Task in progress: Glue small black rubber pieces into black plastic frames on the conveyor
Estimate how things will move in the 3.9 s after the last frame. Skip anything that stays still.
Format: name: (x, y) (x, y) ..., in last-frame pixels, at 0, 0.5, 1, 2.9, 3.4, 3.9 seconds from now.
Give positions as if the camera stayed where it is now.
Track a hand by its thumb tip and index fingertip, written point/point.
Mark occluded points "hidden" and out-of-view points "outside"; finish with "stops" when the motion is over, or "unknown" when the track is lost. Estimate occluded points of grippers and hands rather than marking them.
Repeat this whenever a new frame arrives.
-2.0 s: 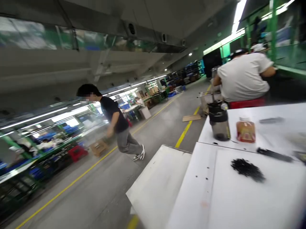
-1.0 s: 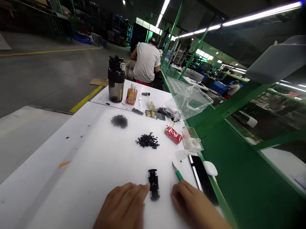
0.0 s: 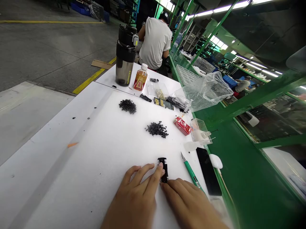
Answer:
white glue bottle with thin nozzle: (190, 146) (190, 146) (211, 175) (193, 148) (192, 150) (190, 152)
left hand: (148, 188)/(162, 168) (147, 193)/(163, 176) (145, 195)/(161, 182) (144, 192)/(162, 180) unknown
right hand: (169, 207)/(162, 187) (200, 163)/(200, 156) (211, 162)/(204, 171) (192, 152)/(190, 146) (215, 132)/(215, 126) (209, 183)/(214, 175)

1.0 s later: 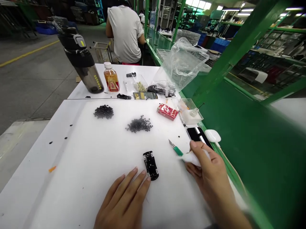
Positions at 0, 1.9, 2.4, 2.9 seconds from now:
white glue bottle with thin nozzle: (195, 157) (181, 133) (175, 136) (167, 140)
right hand: (192, 144)/(192, 153) (179, 137)/(179, 131) (201, 108)/(202, 101) (191, 167)/(191, 159)

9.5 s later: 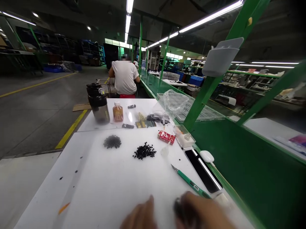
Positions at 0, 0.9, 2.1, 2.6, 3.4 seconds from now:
white glue bottle with thin nozzle: (165, 152) (165, 152) (165, 152) (165, 152) (195, 188)

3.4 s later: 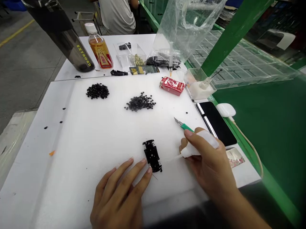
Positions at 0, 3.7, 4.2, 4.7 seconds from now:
white glue bottle with thin nozzle: (198, 144) (180, 105) (180, 105) (207, 136)
right hand: (185, 132)/(198, 149) (252, 44)/(254, 42) (219, 77)/(215, 75) (203, 117)/(196, 126)

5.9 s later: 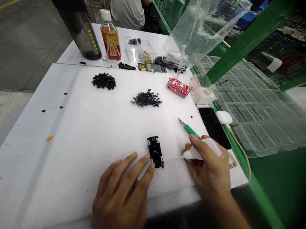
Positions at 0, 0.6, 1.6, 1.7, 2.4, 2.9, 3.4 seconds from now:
white glue bottle with thin nozzle: (202, 150) (207, 150) (191, 109) stops
right hand: (189, 138)/(198, 151) (203, 133)/(206, 146) (170, 174)/(165, 171) (169, 173)/(163, 170) (172, 170)/(164, 168) (172, 176)/(163, 171) (171, 174)/(164, 171)

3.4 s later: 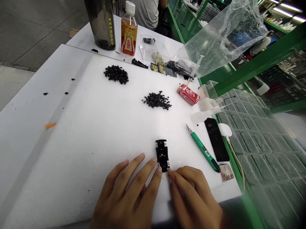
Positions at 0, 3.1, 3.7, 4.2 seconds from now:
left hand: (147, 185)/(162, 171) (143, 175)/(161, 160) (144, 182)/(159, 159) (151, 177)/(159, 157)
right hand: (178, 180)/(171, 176) (235, 91)/(236, 89) (179, 176)/(173, 174) (177, 178)/(171, 172)

